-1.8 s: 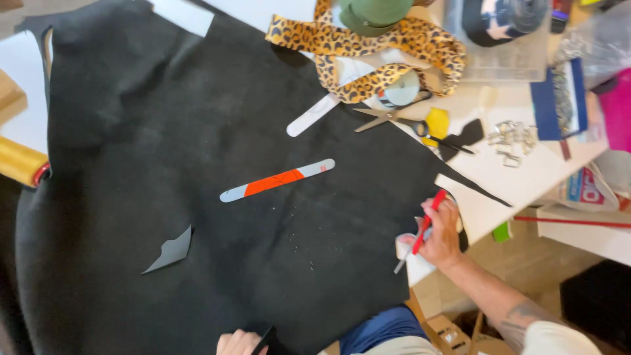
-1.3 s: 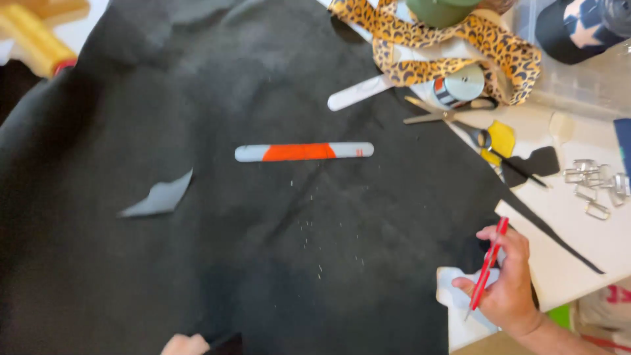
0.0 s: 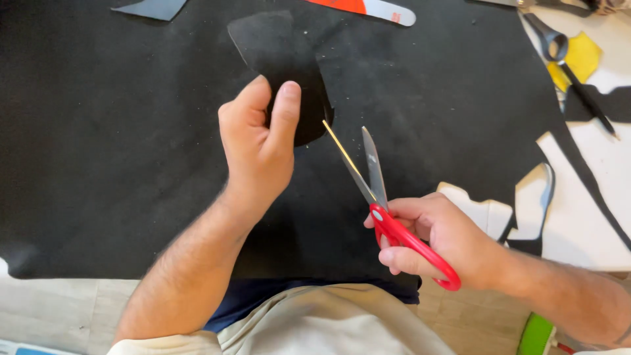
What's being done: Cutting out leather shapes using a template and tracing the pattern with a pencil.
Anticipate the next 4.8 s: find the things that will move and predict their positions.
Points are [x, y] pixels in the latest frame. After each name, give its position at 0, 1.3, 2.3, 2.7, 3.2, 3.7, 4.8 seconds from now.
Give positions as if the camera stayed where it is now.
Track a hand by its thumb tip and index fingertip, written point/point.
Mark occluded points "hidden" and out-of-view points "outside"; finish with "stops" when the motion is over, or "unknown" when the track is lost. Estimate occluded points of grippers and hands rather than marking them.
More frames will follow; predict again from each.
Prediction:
red-handled scissors: [379, 216] [379, 185] [376, 190] [376, 190] [377, 194] stops
black bow-shaped leather piece: [286, 77] [338, 131] [339, 130] [338, 132] [339, 133] [337, 134] [349, 140]
left hand: [290, 89]/[273, 128] [343, 151]/[321, 179] [329, 152]/[320, 175] [344, 154]/[313, 181] [342, 159]/[304, 176] [338, 157]/[300, 177] [344, 156]/[315, 179]
right hand: [389, 260]/[369, 234] [382, 217]/[383, 210] [386, 217]/[385, 211] [384, 219]/[383, 209] [386, 220]/[372, 198] [385, 220]/[373, 201] [389, 225]/[370, 203]

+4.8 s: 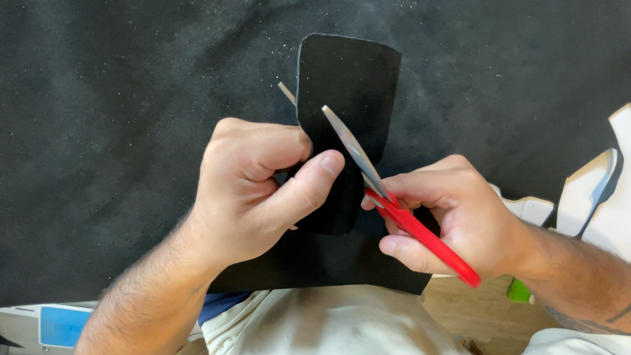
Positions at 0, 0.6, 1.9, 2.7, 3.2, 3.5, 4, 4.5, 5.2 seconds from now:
red-handled scissors: [381, 199] [389, 199] [396, 202] [388, 204] [389, 208] [395, 205] [395, 199] [392, 195] [391, 192]
black bow-shaped leather piece: [342, 133] [336, 129] [338, 135] [328, 140] [325, 159] [343, 171] [342, 166] [343, 169] [348, 170]
left hand: [331, 161]/[282, 200] [335, 160]/[307, 197] [342, 163]/[317, 205] [333, 174]/[322, 199] [309, 141]/[296, 178] [325, 151]/[310, 185] [325, 150]/[312, 186] [325, 153]/[311, 192] [332, 155]/[319, 192]
right hand: [392, 244]/[370, 210] [393, 239]/[389, 230] [391, 235]/[383, 228] [380, 236]/[365, 214] [386, 252]/[386, 243] [388, 248]/[380, 226] [381, 235]/[380, 228] [379, 246]/[389, 233] [380, 243]/[361, 217]

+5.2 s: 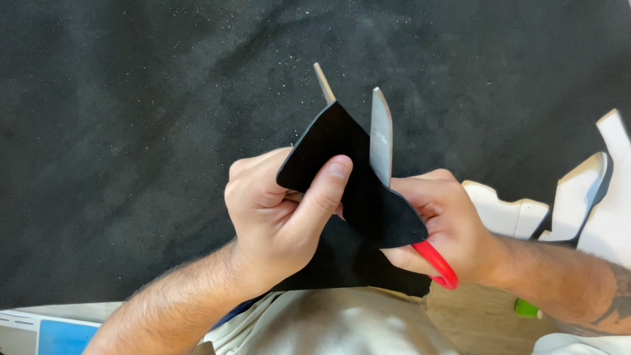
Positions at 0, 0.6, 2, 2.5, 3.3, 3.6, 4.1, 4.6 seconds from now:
red-handled scissors: [394, 199] [392, 196] [381, 201] [379, 207] [379, 204] [376, 207] [374, 210] [378, 204]
black bow-shaped leather piece: [354, 179] [356, 180] [347, 197] [339, 205] [341, 215] [341, 215] [340, 224] [330, 237]
left hand: [337, 166]/[325, 202] [336, 168]/[327, 203] [330, 168]/[322, 196] [325, 173]/[316, 204] [329, 175]/[331, 193] [327, 176]/[328, 196] [327, 184]/[329, 202] [328, 197]/[326, 213]
right hand: [385, 250]/[365, 224] [374, 239]/[377, 230] [376, 243]/[352, 214] [374, 255]/[364, 222] [366, 247]/[355, 207] [360, 248]/[360, 223] [358, 252]/[360, 227] [380, 235]/[365, 213]

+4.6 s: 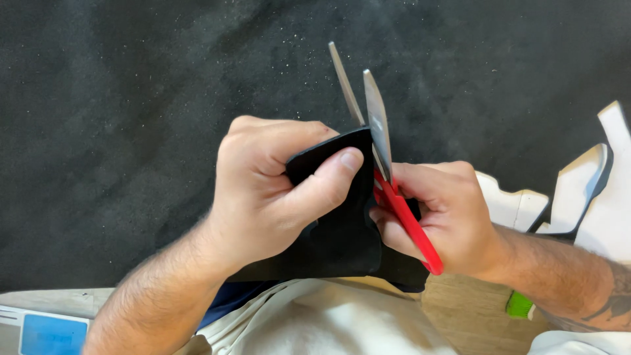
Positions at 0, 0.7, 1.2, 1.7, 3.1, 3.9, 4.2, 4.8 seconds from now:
red-handled scissors: [388, 187] [385, 184] [384, 186] [584, 61] outside stops
black bow-shaped leather piece: [345, 202] [317, 209] [294, 213] [325, 149] [389, 147] [378, 131] [568, 165] outside
left hand: [347, 160]/[342, 179] [333, 167]/[313, 192] [314, 180]/[317, 190] [331, 124]/[330, 142] [357, 184]/[395, 165] [388, 173]/[376, 181] [382, 175]/[387, 148] [353, 31]/[337, 52]
right hand: [388, 219]/[375, 195] [385, 217]/[373, 182] [392, 220]/[379, 191] [494, 120]/[549, 55] [398, 164]/[417, 158] [401, 176]/[435, 172] [569, 195]/[617, 193] outside

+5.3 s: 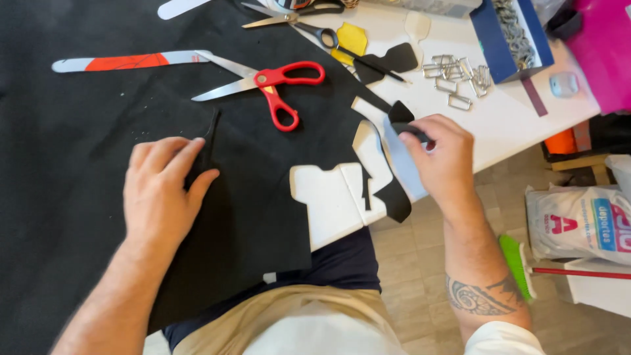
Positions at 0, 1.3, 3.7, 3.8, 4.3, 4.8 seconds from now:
black bow-shaped leather piece: [405, 121] [416, 108] stops
thin black leather trimming: [211, 138] [87, 101] [66, 106] [64, 110] [149, 144] [230, 177]
left hand: [210, 175]/[200, 140] [55, 107]/[54, 91] [50, 137]/outside [40, 135]/[24, 102] [153, 159]/[173, 142] [201, 170]/[215, 161]
right hand: [404, 139]/[406, 125] [471, 96]/[467, 98] unknown

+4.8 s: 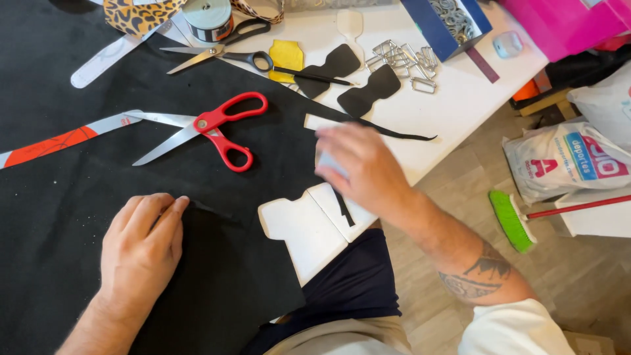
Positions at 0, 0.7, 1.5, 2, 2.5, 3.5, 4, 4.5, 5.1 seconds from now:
red-handled scissors: [204, 123] [204, 123] [204, 123] [204, 123] [204, 123] [273, 155] [268, 155] [272, 162] [265, 172]
black bow-shaped leather piece: [369, 91] [358, 98] [397, 65] [395, 86] stops
thin black leather trimming: [207, 210] [215, 204] [208, 197] [217, 192] [216, 191] [200, 213] hidden hidden [328, 244]
gray pointed leather scrap: outside outside outside outside outside outside outside [52, 216] outside
left hand: [174, 213]/[185, 200] [176, 206]/[186, 198] [173, 201]/[184, 192] [180, 205]/[191, 190] [191, 206]/[191, 190] [173, 211]/[186, 208] outside [16, 233]/[22, 220] [307, 264]/[318, 244]
right hand: [319, 169]/[317, 146] [363, 98]/[347, 79] [395, 58]/[392, 55] [337, 134]/[336, 102] [267, 179]/[246, 119] [305, 188]/[305, 148] [308, 187]/[304, 141] [302, 193]/[301, 156] [306, 252]/[302, 245]

